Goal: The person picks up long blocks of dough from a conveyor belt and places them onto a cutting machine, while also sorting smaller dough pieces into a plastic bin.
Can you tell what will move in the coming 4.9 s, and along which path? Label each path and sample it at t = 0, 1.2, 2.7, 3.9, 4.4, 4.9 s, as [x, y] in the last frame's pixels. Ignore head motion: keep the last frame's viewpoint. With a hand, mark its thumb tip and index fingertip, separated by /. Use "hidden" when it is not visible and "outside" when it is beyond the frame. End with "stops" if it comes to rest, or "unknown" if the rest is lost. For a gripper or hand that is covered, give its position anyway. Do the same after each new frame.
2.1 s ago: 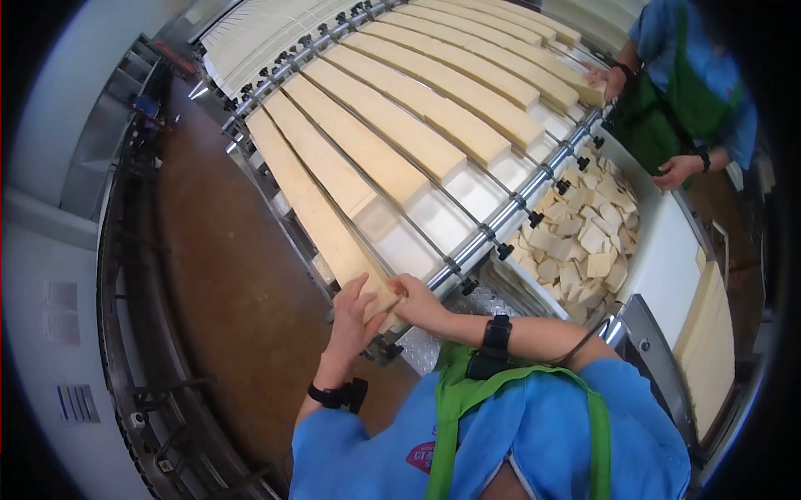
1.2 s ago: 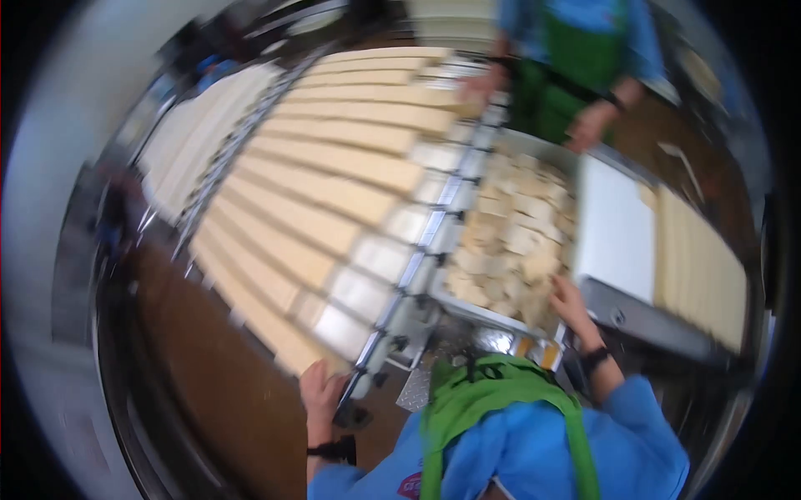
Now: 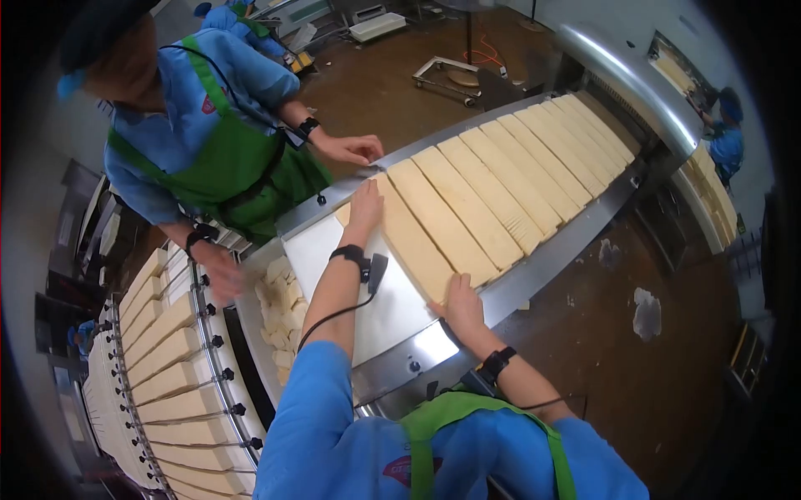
long dough block: [413, 240] [265, 492] outside stops
left hand: [380, 197]/[375, 182] [217, 497]/[220, 491] outside stops
right hand: [432, 305]/[454, 287] [303, 479]/[295, 467] [285, 441]/[268, 426] [344, 407]/[335, 403] stops

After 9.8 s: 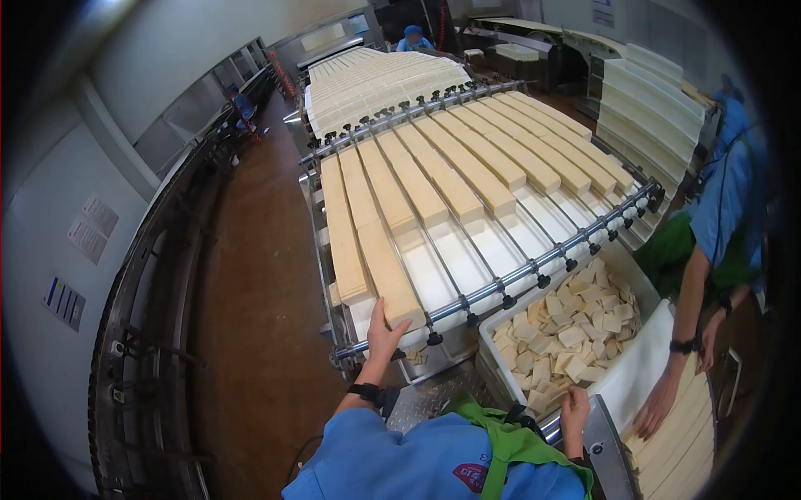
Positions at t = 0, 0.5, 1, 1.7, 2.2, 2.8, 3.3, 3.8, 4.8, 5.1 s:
long dough block: [389, 275] [390, 273] [384, 248] [388, 248] [382, 251] stops
long dough block: hidden hidden [671, 406] [674, 402] [676, 398] [669, 399] [634, 354] [452, 295] [440, 253] [439, 247]
small square dough piece: hidden hidden hidden hidden hidden hidden hidden [487, 351] [569, 329] hidden
left hand: [409, 322]/[380, 300] [409, 320]/[385, 296] [427, 320]/[429, 308] [433, 310]/[434, 295] [573, 342]/[584, 329] [684, 362]/[692, 351] [623, 304]/[615, 297] [421, 227]/[421, 234] [450, 306]/[458, 297] [462, 306]/[452, 297]
right hand: [569, 397]/[570, 391] [570, 397]/[570, 390] [570, 393]/[572, 383] [634, 447]/[641, 450] [634, 431]/[638, 441] [633, 431]/[640, 439] [630, 405]/[657, 389] [487, 343]/[495, 326] [566, 340]/[584, 324] [594, 391]/[602, 381]

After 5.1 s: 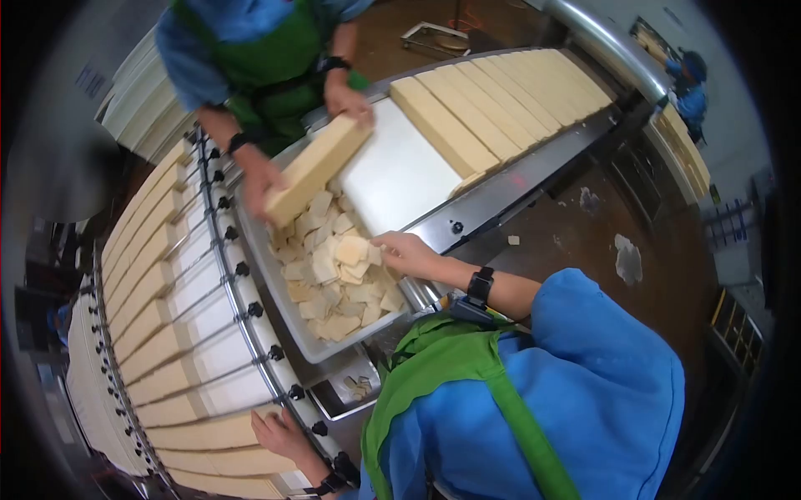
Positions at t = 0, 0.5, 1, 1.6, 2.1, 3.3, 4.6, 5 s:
long dough block: [441, 129] [437, 128] [433, 124] [430, 136] [389, 169] [220, 398] hidden hidden
long dough block: hidden hidden hidden hidden hidden hidden [447, 130] [413, 154]
left hand: [282, 409]/[273, 418] [282, 410]/[252, 411] [293, 356]/[274, 346] [400, 97]/[392, 87] [338, 158]/[317, 161] [246, 384]/[228, 375] [418, 89]/[410, 81] [364, 129]/[348, 122]
right hand: [384, 252]/[375, 239] [472, 176]/[490, 162] [461, 174]/[480, 158] [459, 178]/[474, 159] [446, 181]/[446, 148] [261, 352]/[244, 335] [477, 164]/[495, 147] [469, 171]/[474, 143]

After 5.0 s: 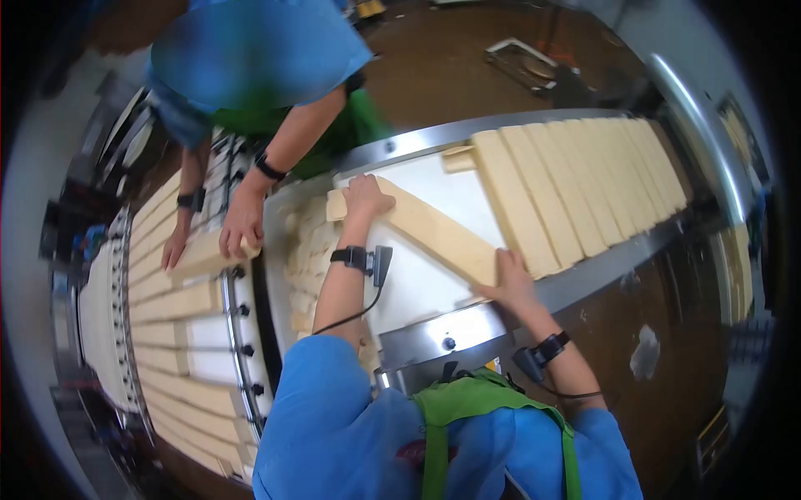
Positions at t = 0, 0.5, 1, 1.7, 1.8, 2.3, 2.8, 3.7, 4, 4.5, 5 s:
long dough block: [438, 234] [274, 326] [228, 357] [194, 367] stops
long dough block: [513, 206] [513, 206] [513, 206] [495, 209] [492, 206] [482, 212] [424, 240] [203, 339] [181, 342] [177, 347] [188, 340]
long dough block: [541, 200] [541, 200] [541, 200] [541, 200] [541, 200] [541, 200] [541, 200] [541, 200] [541, 200] [541, 200] [479, 205]
left hand: [386, 200]/[373, 185] [194, 336]/[202, 339] [194, 354]/[185, 345] [240, 350]/[240, 342] [272, 324]/[273, 314] [462, 160]/[457, 142] [376, 224]/[359, 207] [189, 322]/[178, 319] [224, 326]/[222, 317] [228, 329]/[225, 323] [442, 191]/[435, 168]
right hand: [481, 288]/[501, 255] [310, 343]/[307, 296] [234, 367]/[223, 348] [475, 288]/[500, 270] [497, 280]/[521, 271] [494, 279]/[514, 264] [479, 282]/[491, 248] [226, 330]/[211, 310] [240, 325]/[231, 304] [429, 320]/[439, 299] [495, 281]/[522, 270]

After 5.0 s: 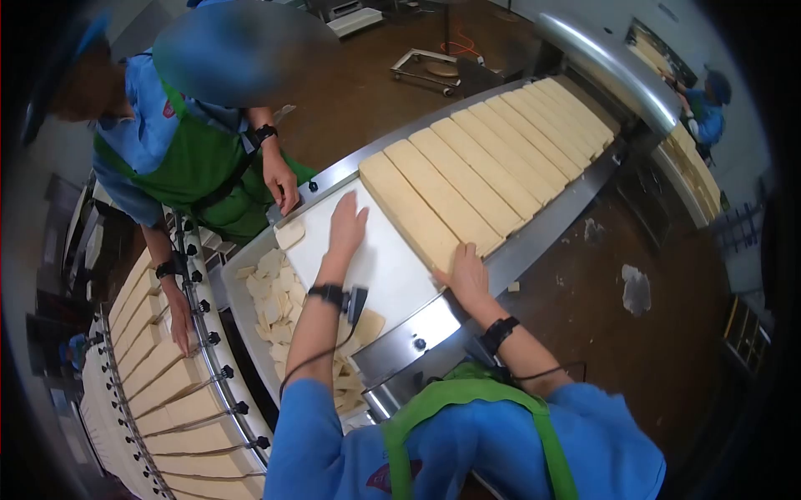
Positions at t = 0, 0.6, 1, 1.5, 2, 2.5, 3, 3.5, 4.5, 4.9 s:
long dough block: [409, 212] [391, 247] [330, 309] outside outside outside outside hidden hidden hidden
small square dough piece: hidden hidden hidden hidden outside outside [275, 448] hidden hidden hidden
small square dough piece: hidden hidden hidden hidden hidden hidden [401, 336] [419, 303] [426, 276] [426, 276]
long dough block: hidden hidden hidden hidden hidden [418, 234] [418, 234] [418, 234] [424, 208] [361, 260]
left hand: [365, 210]/[353, 192] [335, 221]/[319, 211] [271, 341]/[255, 348] outside outside outside outside outside [389, 173]/[379, 160] [316, 263]/[295, 255]
right hand: [439, 272]/[460, 254] [434, 285]/[443, 254] [375, 316]/[356, 277] outside outside outside [280, 446]/[262, 434] [428, 293]/[425, 282] [449, 264]/[459, 249] [429, 283]/[426, 242]

